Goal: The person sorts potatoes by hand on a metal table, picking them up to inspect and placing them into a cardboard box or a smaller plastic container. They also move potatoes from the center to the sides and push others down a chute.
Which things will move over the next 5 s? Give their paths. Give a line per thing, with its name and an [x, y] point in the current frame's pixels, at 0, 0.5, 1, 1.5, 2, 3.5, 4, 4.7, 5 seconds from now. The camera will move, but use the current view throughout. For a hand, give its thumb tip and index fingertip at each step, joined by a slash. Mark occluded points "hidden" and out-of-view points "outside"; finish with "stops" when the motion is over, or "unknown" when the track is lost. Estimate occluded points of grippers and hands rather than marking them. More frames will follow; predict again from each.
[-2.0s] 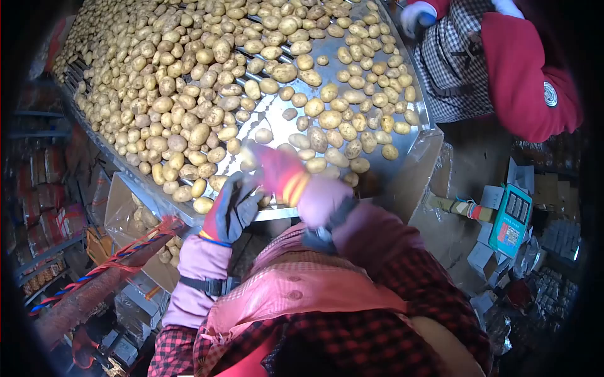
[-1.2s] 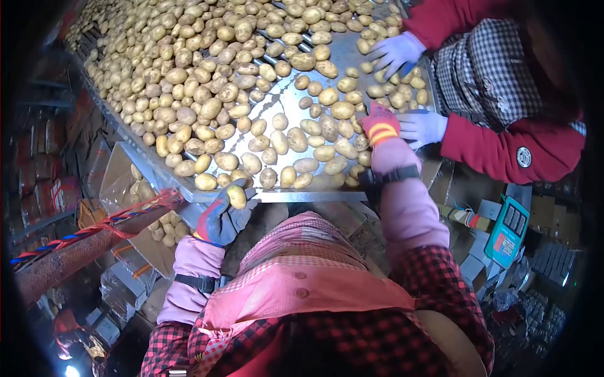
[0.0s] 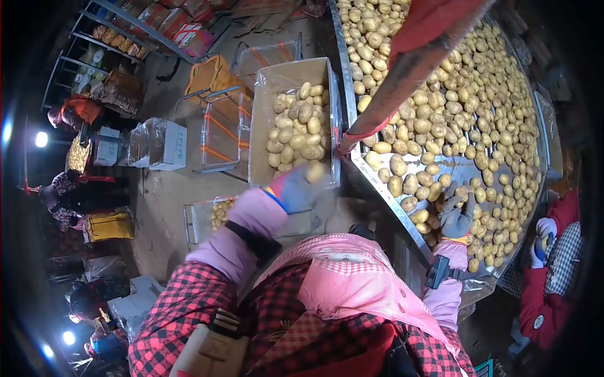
small brown potato: [462, 192] [345, 190] [222, 204] hidden hidden hidden hidden hidden hidden
round yellow potato: hidden hidden hidden hidden hidden [306, 166] [297, 123] hidden hidden
left hand: [332, 183]/[331, 173] [307, 161]/[324, 163] [233, 208]/[232, 198] [304, 160]/[315, 167] [432, 219]/[454, 208] [298, 149]/[317, 161] [303, 132]/[303, 126] [351, 181]/[360, 188] [363, 200]/[374, 196]
right hand: [471, 197]/[467, 182] [346, 202]/[342, 176] [369, 223]/[371, 208] [414, 216]/[429, 202] [418, 268]/[437, 252] [454, 197]/[474, 184] [377, 217]/[386, 195] [421, 152]/[422, 143] [415, 136]/[416, 134]

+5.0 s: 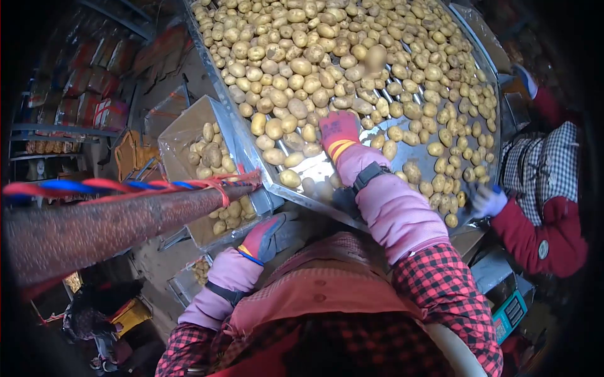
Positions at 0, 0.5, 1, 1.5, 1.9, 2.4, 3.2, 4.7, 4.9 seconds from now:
handful of small tan potatoes: hidden hidden hidden hidden [297, 188] [311, 190] [318, 181] [296, 198] [293, 203]
left hand: [289, 232]/[300, 220] [303, 161]/[317, 164] [303, 161]/[322, 157] [327, 166]/[329, 153] [311, 177]/[319, 170] [308, 169]/[323, 165] [310, 162]/[331, 165] [309, 195]/[310, 189] [307, 197]/[306, 187]
right hand: [324, 130]/[325, 126] [320, 127]/[322, 122] [337, 131]/[334, 121] [311, 104]/[310, 92] [314, 106]/[305, 98] [314, 137]/[315, 125] [336, 89]/[333, 70] [323, 90]/[317, 76] [323, 87]/[322, 76]

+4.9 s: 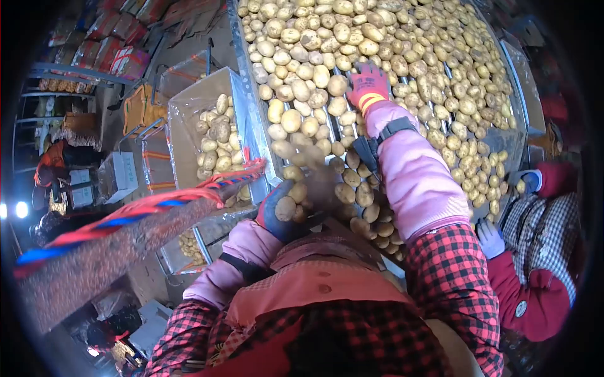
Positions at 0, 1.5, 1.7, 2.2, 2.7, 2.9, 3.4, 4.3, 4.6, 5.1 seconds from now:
left hand: [307, 202]/[308, 192] [222, 192]/[229, 188] [275, 300]/[296, 308] [340, 288]/[364, 288] [356, 281]/[382, 277] [357, 281]/[385, 276] [348, 215]/[359, 184] [338, 215]/[348, 198] [322, 177]/[324, 152] [313, 164]/[315, 141]
right hand: [351, 89]/[353, 77] [351, 279]/[361, 265] [352, 275]/[362, 262] [371, 275]/[380, 261] [383, 216]/[395, 195] [407, 218]/[426, 204] [384, 306]/[397, 298] [396, 262]/[409, 246] [398, 205]/[408, 190] [396, 85]/[408, 57]

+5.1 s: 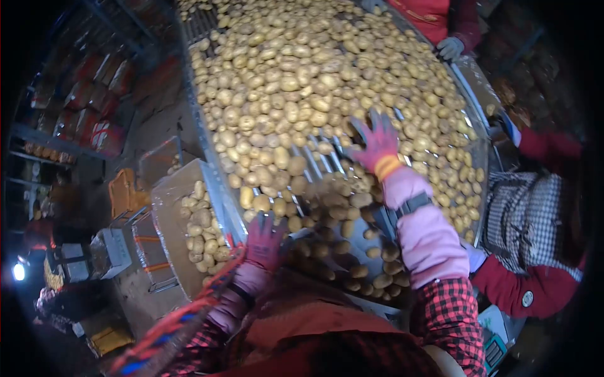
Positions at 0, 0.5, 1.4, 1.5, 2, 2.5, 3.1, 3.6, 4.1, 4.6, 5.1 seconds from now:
large pale yellow potato: hidden hidden hidden hidden hidden [319, 266] [301, 272] [239, 303] [195, 317] hidden hidden
blemished yellow potato: hidden hidden hidden hidden hidden hidden [380, 237] [259, 312] [213, 318] hidden hidden
left hand: [285, 239]/[282, 219] [284, 238]/[281, 220] [363, 236]/[369, 207] [354, 245]/[358, 215] [292, 246]/[282, 219] [314, 249]/[334, 254] [286, 261]/[325, 262] [261, 309]/[261, 295] [185, 309]/[188, 302] [240, 283]/[252, 276] [341, 279]/[342, 250]
right hand: [347, 149]/[353, 117] [293, 130]/[304, 124] [391, 295]/[402, 279] [391, 290]/[401, 274] [386, 244]/[392, 231] [346, 257]/[348, 239] [373, 243]/[382, 221] [350, 258]/[348, 241] [335, 280]/[332, 266] [361, 287]/[365, 272] [384, 273]/[400, 256]

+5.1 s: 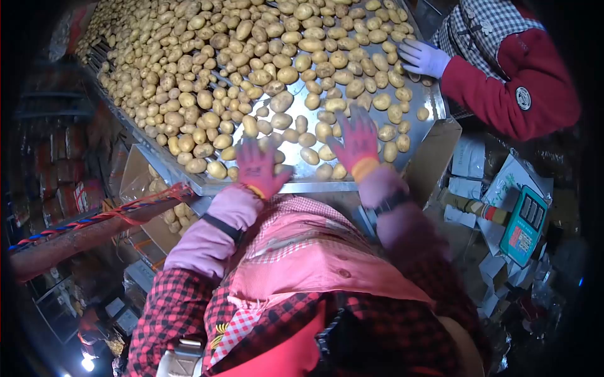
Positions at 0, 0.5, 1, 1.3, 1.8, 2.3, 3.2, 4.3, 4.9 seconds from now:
handful of small yellow potatoes: hidden hidden hidden hidden [236, 197] [238, 206] [225, 196] hidden [208, 173]
left hand: [287, 171]/[269, 140] [264, 165]/[254, 140] [239, 184]/[229, 168] [235, 182]/[227, 167] [230, 183]/[248, 174] [232, 196]/[247, 178] [220, 186]/[235, 170] [240, 154]/[238, 134] [223, 161]/[221, 151]
right hand: [330, 143]/[336, 116] [372, 199]/[374, 179] [268, 97]/[253, 83] [274, 109]/[268, 99] [296, 176]/[290, 160] [344, 117]/[346, 95] [254, 104]/[254, 84] [252, 119]/[241, 101] [226, 128]/[216, 98]

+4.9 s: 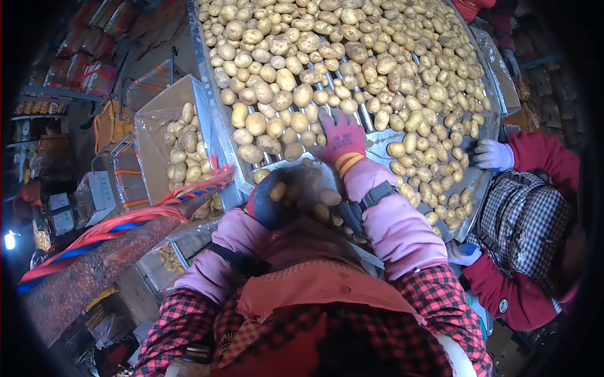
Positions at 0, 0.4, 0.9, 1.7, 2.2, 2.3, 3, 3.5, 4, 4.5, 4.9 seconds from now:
handful of small yellow potatoes: [282, 192] [293, 195] [286, 209] [278, 183] [274, 169] [267, 173] [297, 182] [298, 177] [308, 202] [311, 218] [168, 267]
left hand: [306, 193]/[309, 182] [312, 195]/[317, 182] [283, 189]/[306, 187] [334, 186]/[344, 184] [292, 175]/[298, 158] [283, 173]/[287, 155] [306, 176]/[311, 163] [321, 186]/[325, 167] [315, 196]/[325, 171] [295, 194]/[323, 190] [167, 264]/[166, 265]
right hand: [312, 147]/[323, 111] [313, 140]/[319, 119] [320, 146]/[319, 128] [319, 191]/[316, 170] [333, 134]/[332, 116] [332, 131]/[334, 115] [311, 182]/[318, 159] [359, 152]/[354, 132] [395, 160]/[388, 151] [358, 316]/[367, 306] [356, 284]/[368, 269]

